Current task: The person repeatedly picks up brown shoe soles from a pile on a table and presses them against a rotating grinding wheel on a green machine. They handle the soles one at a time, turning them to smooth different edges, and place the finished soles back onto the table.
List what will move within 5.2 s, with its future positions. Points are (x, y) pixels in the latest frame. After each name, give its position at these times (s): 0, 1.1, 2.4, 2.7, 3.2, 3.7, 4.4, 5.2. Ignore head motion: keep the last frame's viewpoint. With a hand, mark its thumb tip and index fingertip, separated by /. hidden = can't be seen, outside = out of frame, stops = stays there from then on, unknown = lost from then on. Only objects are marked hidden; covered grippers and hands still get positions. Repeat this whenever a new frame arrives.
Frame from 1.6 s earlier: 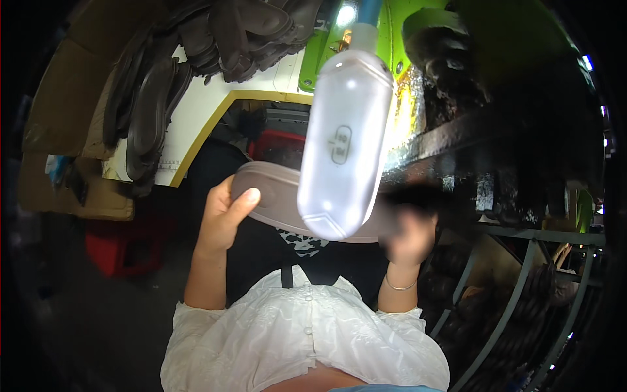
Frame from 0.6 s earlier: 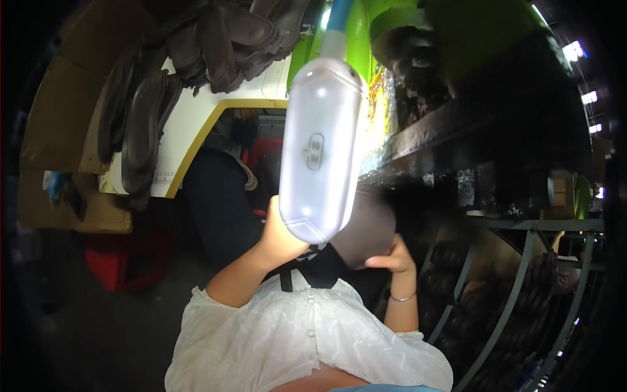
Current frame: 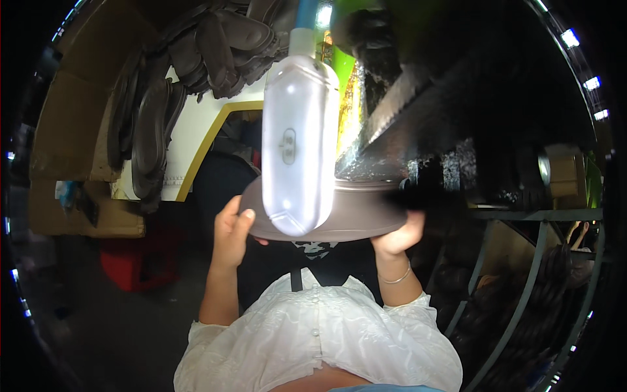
brown shoe sole bunch: (331, 209) (523, 74) hidden hidden hidden hidden hidden hidden
brown shoe sole bunch: (215, 51) hidden (298, 235) (374, 218) (377, 223) (326, 213) (359, 222) (356, 234)
left hand: (250, 211)/(260, 203) (300, 240)/(300, 227) (273, 221)/(263, 197) (378, 225)/(375, 206) (336, 215)/(339, 194) (250, 208)/(253, 192) (356, 209)/(350, 181) (362, 195)/(364, 177)
right hand: (402, 203)/(395, 178) (531, 140)/(536, 126) (335, 251)/(329, 233) (319, 256)/(316, 240) (411, 257)/(414, 237) (396, 225)/(394, 189) (403, 195)/(408, 171) (363, 222)/(355, 193)

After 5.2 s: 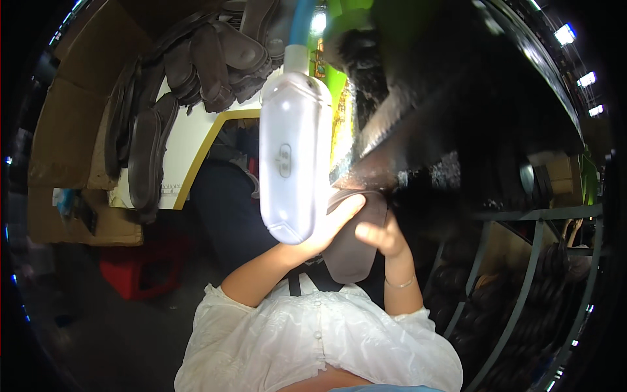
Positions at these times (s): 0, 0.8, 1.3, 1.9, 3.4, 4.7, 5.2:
brown shoe sole bunch: (353, 240) (347, 213) (319, 222) (503, 166) hidden hidden hidden
brown shoe sole bunch: (143, 157) (143, 157) (143, 157) (143, 157) (350, 222) (371, 215) (311, 223)
left hand: (358, 201)/(359, 184) (261, 204)/(266, 187) (256, 224)/(265, 214) (295, 232)/(295, 218) (351, 227)/(336, 205) (319, 216)/(322, 200) (252, 231)/(258, 218)
right hand: (360, 227)/(351, 199) (441, 198)/(427, 181) (362, 212)/(349, 200) (517, 191)/(522, 174) (354, 249)/(353, 235) (461, 188)/(452, 169) (367, 206)/(357, 184)

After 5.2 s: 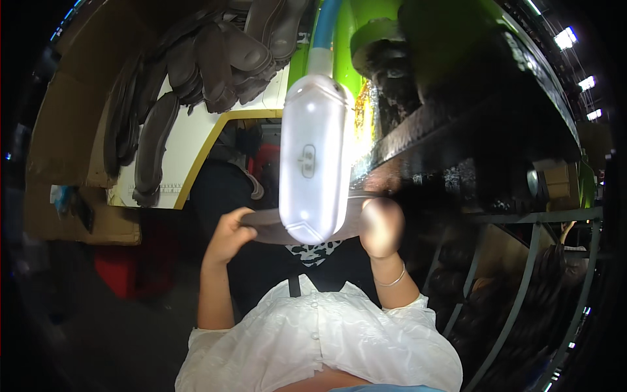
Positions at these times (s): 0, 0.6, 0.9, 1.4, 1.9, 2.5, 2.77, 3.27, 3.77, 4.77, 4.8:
brown shoe sole bunch: (313, 223) (362, 232) (381, 229) (337, 216) (332, 235) (476, 35) hidden hidden hidden hidden hidden
brown shoe sole bunch: (154, 144) (154, 144) (154, 144) (154, 144) (154, 144) (154, 144) (154, 144) (190, 180) (363, 223) (346, 219) (340, 220)
left hand: (254, 231)/(260, 218) (360, 207)/(360, 198) (335, 217)/(337, 197) (263, 222)/(265, 207) (332, 272)/(334, 257) (315, 244)/(313, 232) (196, 177)/(170, 163) (193, 217)/(169, 198) (364, 228)/(361, 206) (281, 217)/(285, 193) (269, 216)/(275, 194)
right hand: (371, 207)/(362, 186) (342, 268)/(334, 241) (424, 248)/(419, 224) (404, 214)/(411, 182) (348, 214)/(367, 154) (483, 42)/(483, 44) (411, 84)/(412, 71) (370, 201)/(363, 190) (331, 255)/(329, 240) (424, 228)/(418, 203) (417, 226)/(411, 204)

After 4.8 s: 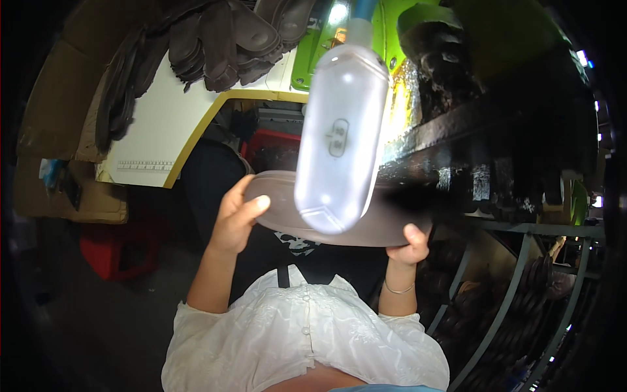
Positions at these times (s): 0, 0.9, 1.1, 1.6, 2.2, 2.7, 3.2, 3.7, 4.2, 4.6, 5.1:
brown shoe sole bunch: (339, 211) (355, 228) (366, 227) (339, 203) (345, 234) (213, 140) (146, 130) stops
brown shoe sole bunch: (219, 45) (219, 45) (219, 45) (219, 45) (219, 45) (219, 45) (219, 45) (293, 206) (357, 226) (384, 222) (317, 212)
left hand: (264, 201)/(271, 178) (353, 199)/(353, 186) (336, 213)/(338, 202) (264, 187)/(270, 176) (305, 252)/(314, 239) (234, 169)/(223, 152) (232, 82)/(213, 70) (282, 200)/(260, 179) (364, 201)/(369, 193) (336, 206)/(340, 196) (241, 205)/(248, 190)
right hand: (414, 224)/(409, 201) (355, 228)/(354, 193) (392, 254)/(388, 234) (438, 200)/(425, 178) (354, 209)/(354, 196) (304, 234)/(313, 188) (325, 213)/(326, 192) (315, 247)/(323, 203) (303, 269)/(299, 256) (434, 251)/(432, 222) (383, 227)/(382, 190)

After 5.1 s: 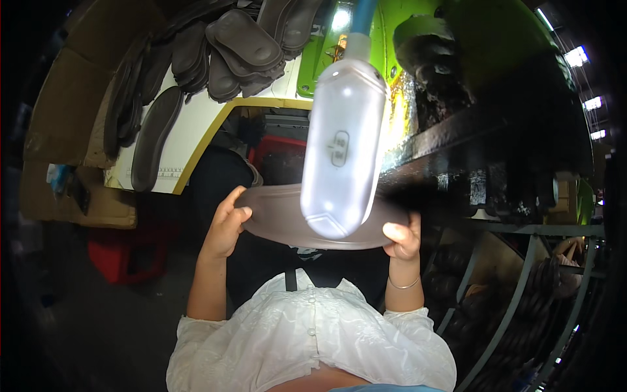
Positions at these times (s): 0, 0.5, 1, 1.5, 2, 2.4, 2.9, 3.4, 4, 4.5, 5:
brown shoe sole bunch: (323, 218) (349, 236) (383, 231) (342, 205) (323, 229) (336, 185) (152, 126) (152, 138) stops
brown shoe sole bunch: (247, 38) (247, 38) (247, 38) (247, 38) (247, 38) (247, 38) (247, 38) (230, 40) (344, 210) (359, 235) (381, 223)
left hand: (250, 210)/(256, 196) (343, 227)/(340, 208) (348, 219)/(355, 205) (271, 195)/(273, 177) (277, 235)/(288, 220) (314, 180)/(339, 186) (158, 147)/(138, 141) (268, 71)/(260, 58) (329, 238)/(322, 192) (363, 209)/(366, 201) (313, 205)/(322, 186)
right hand: (388, 231)/(387, 195) (349, 199)/(347, 183) (424, 247)/(421, 227) (439, 202)/(428, 180) (382, 203)/(363, 193) (342, 203)/(359, 181) (347, 216)/(355, 188) (335, 222)/(334, 207) (354, 224)/(353, 207) (327, 275)/(321, 258) (436, 234)/(437, 207)

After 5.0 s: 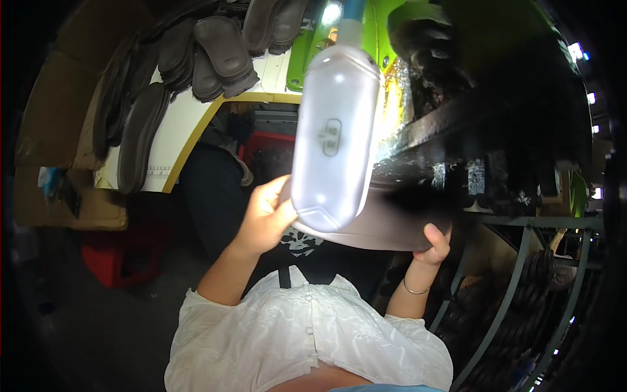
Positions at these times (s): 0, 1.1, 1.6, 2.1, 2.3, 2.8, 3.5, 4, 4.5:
brown shoe sole bunch: (374, 218) (351, 233) (367, 209) (294, 207) (321, 227) (237, 139) (134, 135) stops
brown shoe sole bunch: (223, 47) (223, 47) (223, 47) (223, 47) (223, 47) (223, 47) (223, 47) (301, 200) (347, 220)
left hand: (305, 201)/(314, 181) (338, 208)/(343, 193) (301, 208)/(303, 184) (229, 197)/(236, 189) (280, 239)/(288, 222) (260, 176)/(260, 157) (228, 86)/(233, 65) (302, 233)/(269, 175) (378, 204)/(378, 190)
right hand: (430, 227)/(431, 201) (355, 262)/(343, 237) (450, 195)/(440, 172) (372, 201)/(348, 189) (358, 200)/(342, 187) (292, 224)/(308, 172) (329, 209)/(331, 181) (336, 207)/(359, 182) (307, 258)/(304, 236)

